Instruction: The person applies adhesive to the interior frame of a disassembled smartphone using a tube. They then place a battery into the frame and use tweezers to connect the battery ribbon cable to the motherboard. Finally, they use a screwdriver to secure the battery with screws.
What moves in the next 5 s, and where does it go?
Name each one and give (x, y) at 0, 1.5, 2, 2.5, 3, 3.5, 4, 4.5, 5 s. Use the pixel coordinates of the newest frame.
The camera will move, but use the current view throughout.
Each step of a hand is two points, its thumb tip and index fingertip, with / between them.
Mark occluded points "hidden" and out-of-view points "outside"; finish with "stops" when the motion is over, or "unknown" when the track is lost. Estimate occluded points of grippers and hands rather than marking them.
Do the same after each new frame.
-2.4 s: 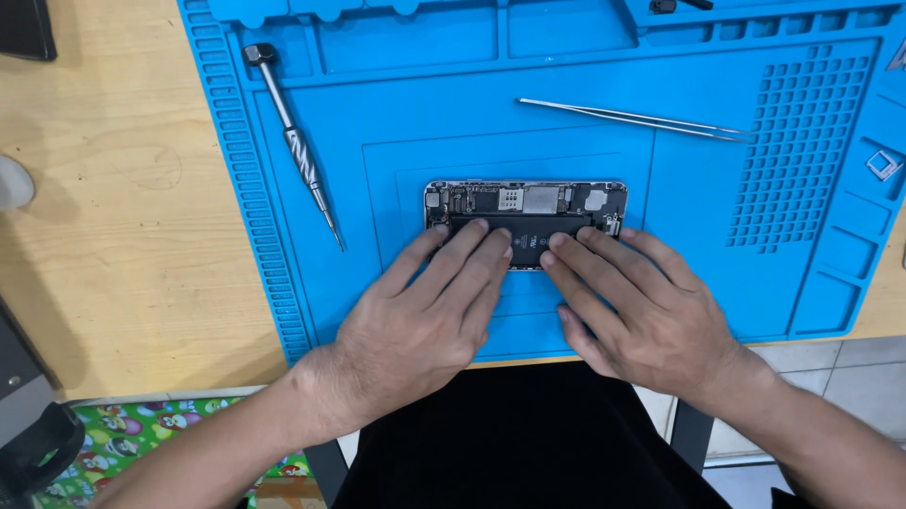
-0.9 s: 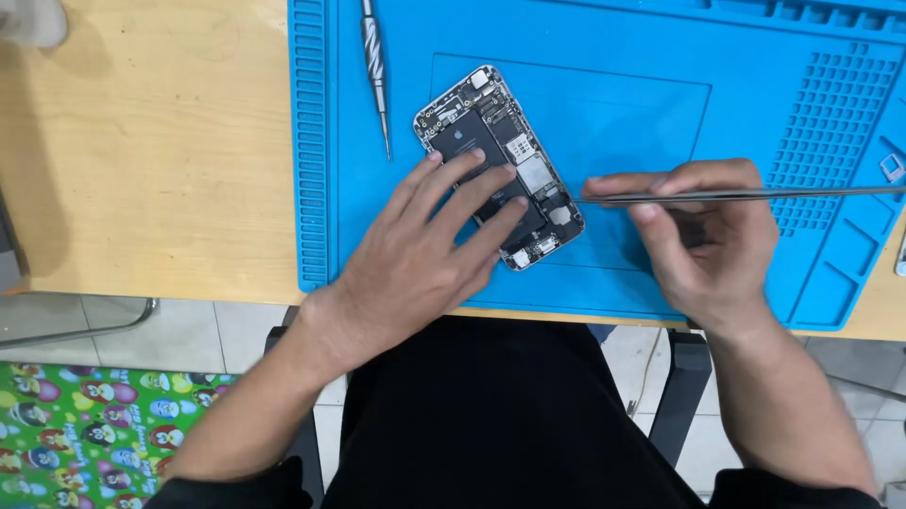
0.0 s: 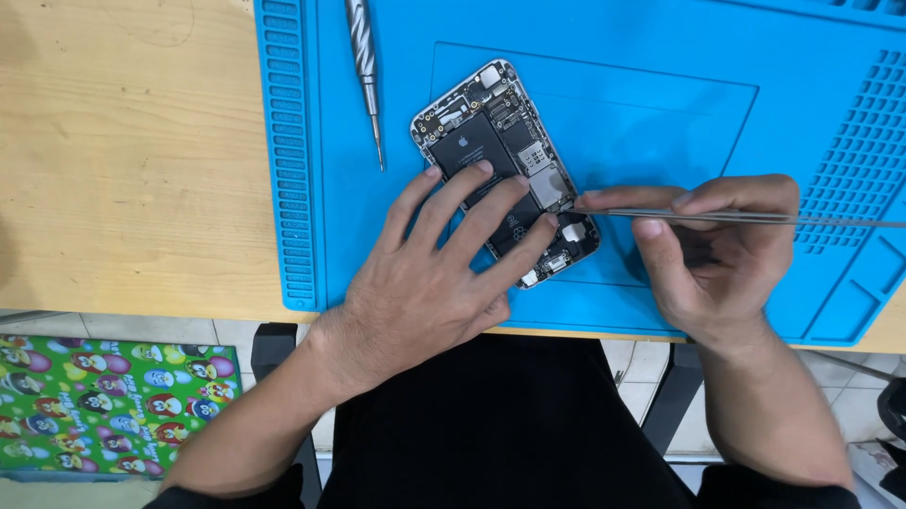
left hand: (503, 270)/(547, 223) (502, 272)/(546, 225) (506, 277)/(548, 226) (505, 272)/(548, 226) (507, 274)/(547, 225) (504, 272)/(550, 223) (506, 275)/(551, 224) (507, 256)/(548, 221) (513, 255)/(548, 223)

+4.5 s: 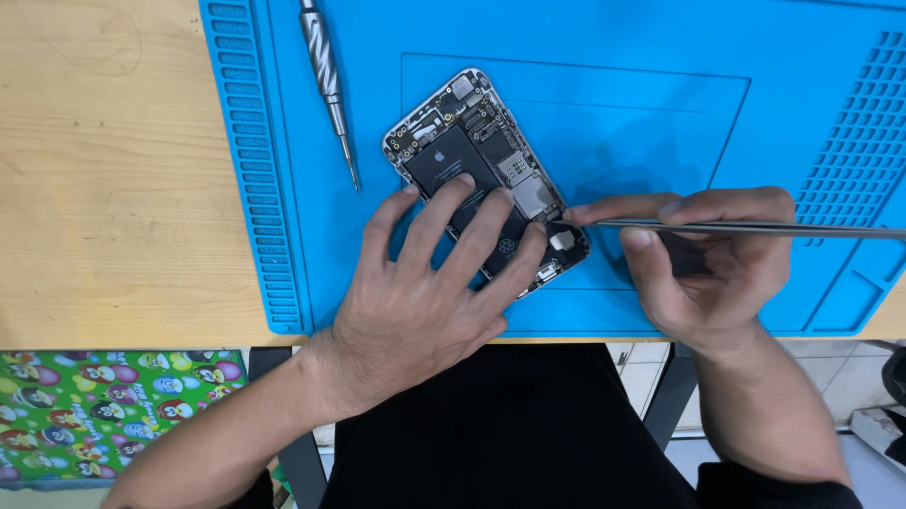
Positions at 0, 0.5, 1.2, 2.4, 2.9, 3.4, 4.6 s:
long silver tweezers: (736, 228) (734, 226) (737, 223) (735, 229) (733, 222) (720, 259) (732, 234)
left hand: (495, 269)/(535, 233) (501, 267)/(534, 235) (507, 263)/(535, 232) (538, 255)/(535, 236) (537, 256)/(533, 236) (534, 251)/(533, 237) (529, 250)/(538, 238)
right hand: (638, 228)/(677, 215) (627, 227)/(671, 213) (628, 225)/(671, 216) (632, 228)/(673, 211) (630, 225)/(672, 213) (616, 242)/(665, 230) (629, 224)/(670, 220)

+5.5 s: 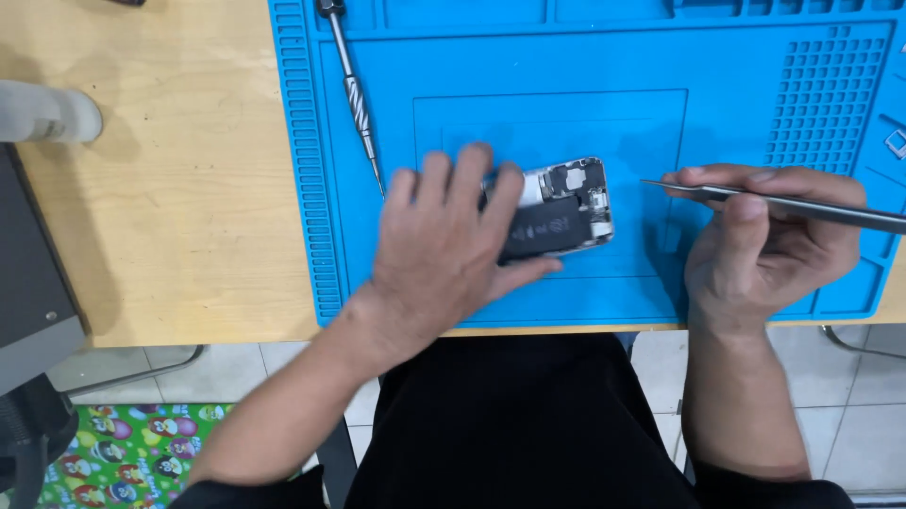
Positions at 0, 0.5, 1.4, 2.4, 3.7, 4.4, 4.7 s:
open smartphone body with battery: (524, 216) (522, 224) (520, 231) (530, 232) (542, 227) stops
long silver tweezers: (776, 204) (578, 318) (567, 309) (688, 253) (681, 264) stops
left hand: (564, 266)/(496, 177) (508, 314)/(530, 256) (485, 308)/(504, 257) (543, 278)/(522, 213) (546, 260)/(542, 207) stops
right hand: (746, 198)/(759, 179) (580, 307)/(583, 284) (573, 307)/(590, 297) (616, 232)/(619, 222) (613, 239)/(612, 232) stops

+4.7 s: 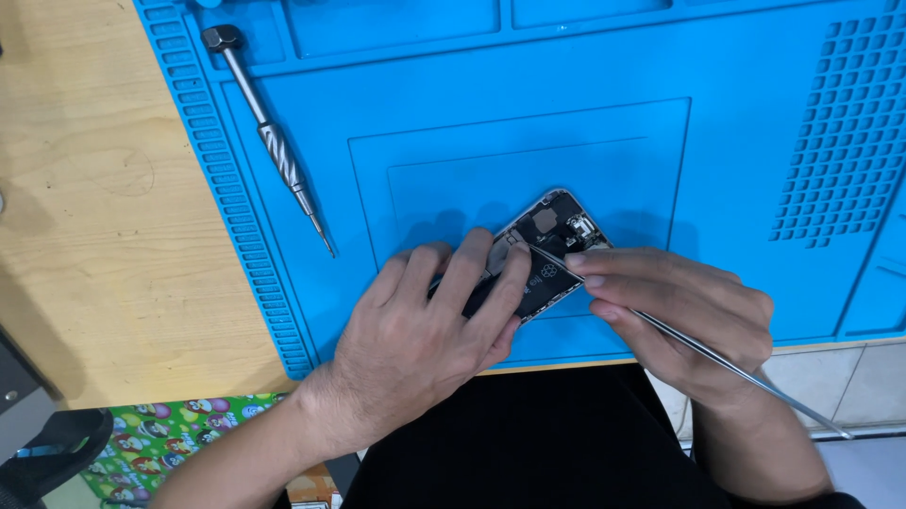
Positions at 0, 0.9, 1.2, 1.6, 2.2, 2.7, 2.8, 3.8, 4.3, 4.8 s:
open smartphone body with battery: (517, 273) (519, 276) (520, 275) (520, 273) (516, 278) (513, 279) (513, 278) (527, 283) (696, 196) (598, 134)
long silver tweezers: (677, 334) (678, 324) (669, 327) (720, 316) (701, 319) (681, 329) (684, 327) (685, 290) (652, 246) (652, 246)
left hand: (519, 309)/(521, 250) (505, 299)/(518, 252) (506, 299)/(519, 253) (505, 303)/(514, 246) (510, 263)/(515, 248) (509, 267)/(520, 257) (510, 268)/(524, 247) (527, 323)/(548, 254) (637, 275)/(885, 293) (567, 199)/(562, 170)
right hand: (594, 301)/(590, 287) (585, 289)/(590, 281) (581, 293)/(582, 280) (631, 277)/(651, 273) (624, 298)/(635, 284) (617, 317)/(625, 312) (618, 316)/(625, 310) (677, 285)/(657, 280) (731, 276)/(752, 145) (653, 64)/(621, 66)

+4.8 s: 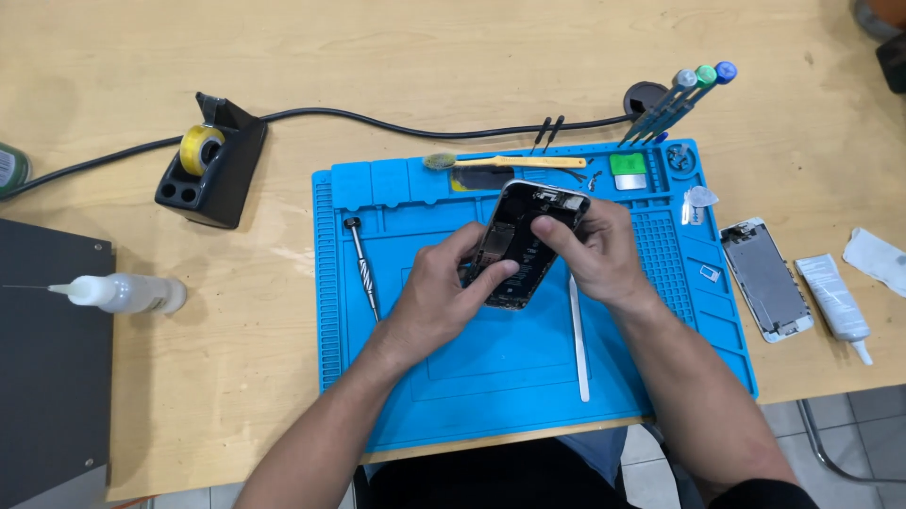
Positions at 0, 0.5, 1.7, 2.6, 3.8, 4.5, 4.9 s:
open smartphone body with battery: (524, 245) (517, 259) (496, 272) (496, 272) (496, 274) stops
slim dark tapered hand tool: hidden hidden hidden hidden (542, 252) (551, 228) (550, 279)
left hand: (513, 259)/(510, 250) (530, 279)/(495, 189) (553, 129)/(554, 114) (368, 224)/(345, 194) (471, 226)/(470, 202) (478, 228)/(470, 213) (478, 230)/(469, 215)
right hand: (539, 219)/(528, 222) (547, 217)/(534, 200) (843, 337)/(848, 319) unknown

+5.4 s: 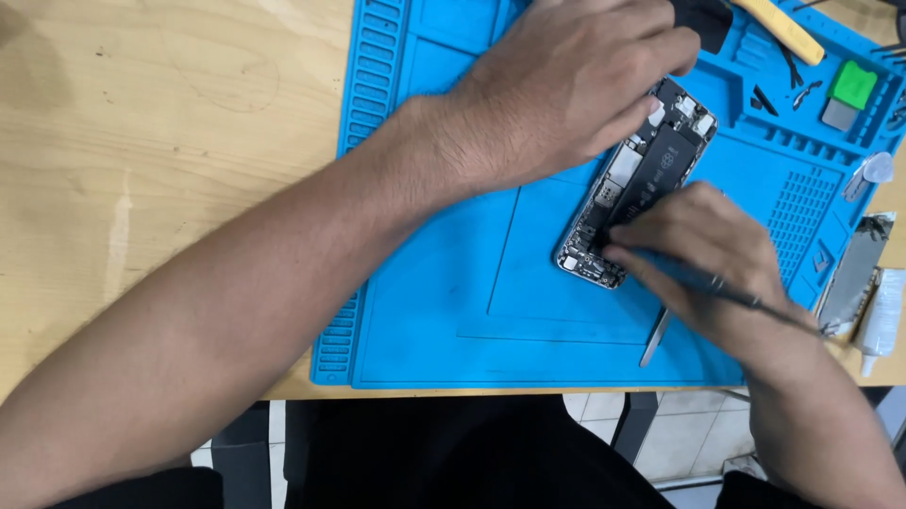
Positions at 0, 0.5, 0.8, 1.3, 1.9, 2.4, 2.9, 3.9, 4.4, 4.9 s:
slim dark tapered hand tool: (712, 284) (712, 286) (701, 300) (715, 302) (742, 270) (747, 279) (771, 225) (750, 244) (783, 167) (782, 160)
right hand: (612, 241)/(625, 225) (602, 247)/(619, 233) (597, 251)/(612, 236) (609, 257)/(624, 239) (623, 247)/(644, 235) (630, 253)/(650, 238) (649, 208)/(675, 194) (640, 199)/(665, 193) (653, 160)/(684, 150) (660, 159)/(686, 137)

